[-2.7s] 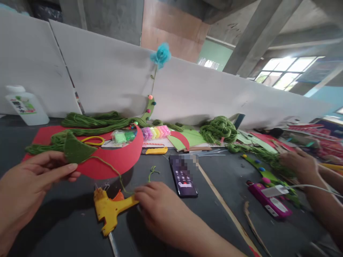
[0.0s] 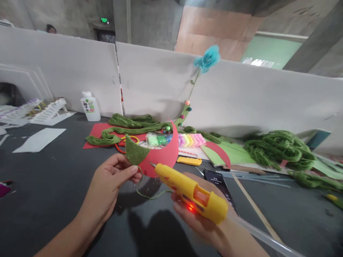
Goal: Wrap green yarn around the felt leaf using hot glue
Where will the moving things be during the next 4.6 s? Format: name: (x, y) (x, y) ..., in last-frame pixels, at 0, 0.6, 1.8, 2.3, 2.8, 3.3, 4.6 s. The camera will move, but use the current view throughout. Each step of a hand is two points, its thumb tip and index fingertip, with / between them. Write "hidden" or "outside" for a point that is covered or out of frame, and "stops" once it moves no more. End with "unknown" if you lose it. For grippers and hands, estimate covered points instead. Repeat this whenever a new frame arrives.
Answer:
red crescent leaf wrapped with green yarn: (153, 156) (155, 159) (153, 158) (153, 158) (154, 159) (153, 161) (139, 146)
yellow hot glue gun: hidden (182, 195) (179, 197) (181, 196) (181, 194) hidden (139, 240)
left hand: (141, 165)/(135, 165) (144, 169)/(138, 169) (143, 168)/(138, 170) (143, 168)/(138, 170) (144, 168)/(137, 170) (145, 170)/(138, 171) (125, 155)/(121, 155)

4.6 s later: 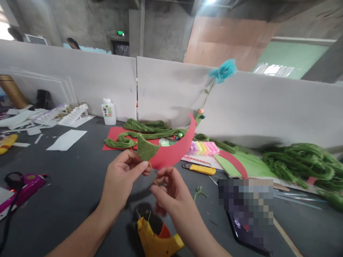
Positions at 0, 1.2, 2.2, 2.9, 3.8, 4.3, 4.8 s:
red crescent leaf wrapped with green yarn: (162, 153) (174, 183) (174, 185) (173, 191) (179, 188) (174, 192) (170, 191)
left hand: (149, 161)/(146, 160) (164, 180)/(159, 177) (162, 180)/(159, 173) (164, 185)/(162, 172) (159, 167)/(153, 184) (169, 186)/(167, 172) (165, 188)/(166, 175)
right hand: (154, 185)/(158, 177) (181, 175)/(178, 174) (182, 178)/(180, 185) (180, 182)/(180, 189) (186, 178)/(186, 187) (180, 183)/(180, 190) (176, 183)/(175, 191)

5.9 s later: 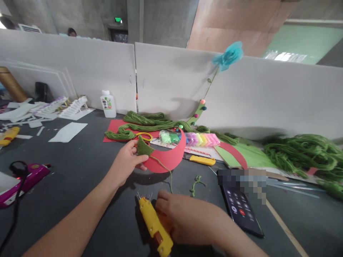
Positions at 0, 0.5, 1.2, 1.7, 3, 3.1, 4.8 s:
red crescent leaf wrapped with green yarn: (159, 158) (155, 157) (154, 151) (154, 150) (154, 151) (154, 152) (155, 155)
yellow hot glue gun: (155, 226) (182, 165) (178, 164) (177, 166) (179, 165) stops
right hand: (172, 232)/(163, 222) (175, 177)/(178, 174) (172, 171)/(167, 166) (171, 170)/(175, 177) (173, 169)/(176, 177) (173, 170)/(174, 175) (175, 169)/(186, 180)

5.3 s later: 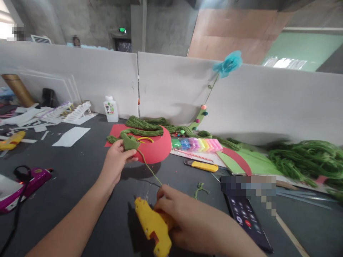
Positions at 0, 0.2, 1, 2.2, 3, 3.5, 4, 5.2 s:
red crescent leaf wrapped with green yarn: (148, 149) (149, 149) (166, 174) (175, 203) (175, 206) (173, 206) (172, 207) (151, 147)
yellow hot glue gun: (154, 225) (141, 230) (149, 231) stops
left hand: (140, 149)/(135, 142) (141, 149)/(136, 141) (165, 170)/(156, 155) (166, 179)/(162, 160) (167, 181)/(165, 161) (169, 182)/(163, 160) (167, 182)/(162, 159) (146, 155)/(146, 159)
right hand: (174, 227)/(159, 223) (160, 236)/(147, 227) (173, 175)/(174, 175) (179, 181)/(175, 187) (176, 183)/(175, 188) (178, 185)/(176, 191) (177, 186)/(175, 193) (157, 206)/(149, 176)

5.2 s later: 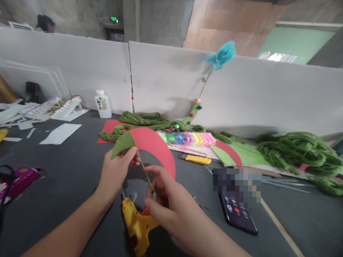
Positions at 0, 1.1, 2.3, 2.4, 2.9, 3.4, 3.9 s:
red crescent leaf wrapped with green yarn: (144, 141) (161, 186) (161, 196) (165, 196) (166, 181) (165, 178) (160, 176)
left hand: (138, 149)/(139, 154) (153, 176)/(148, 183) (150, 194)/(146, 195) (152, 189)/(151, 192) (160, 173)/(155, 174) (162, 170)/(157, 171) (156, 167)/(152, 170)
right hand: (149, 199)/(141, 170) (161, 179)/(158, 187) (167, 181)/(169, 182) (170, 177)/(177, 184) (173, 167)/(182, 174) (173, 165)/(181, 173) (173, 167)/(175, 173)

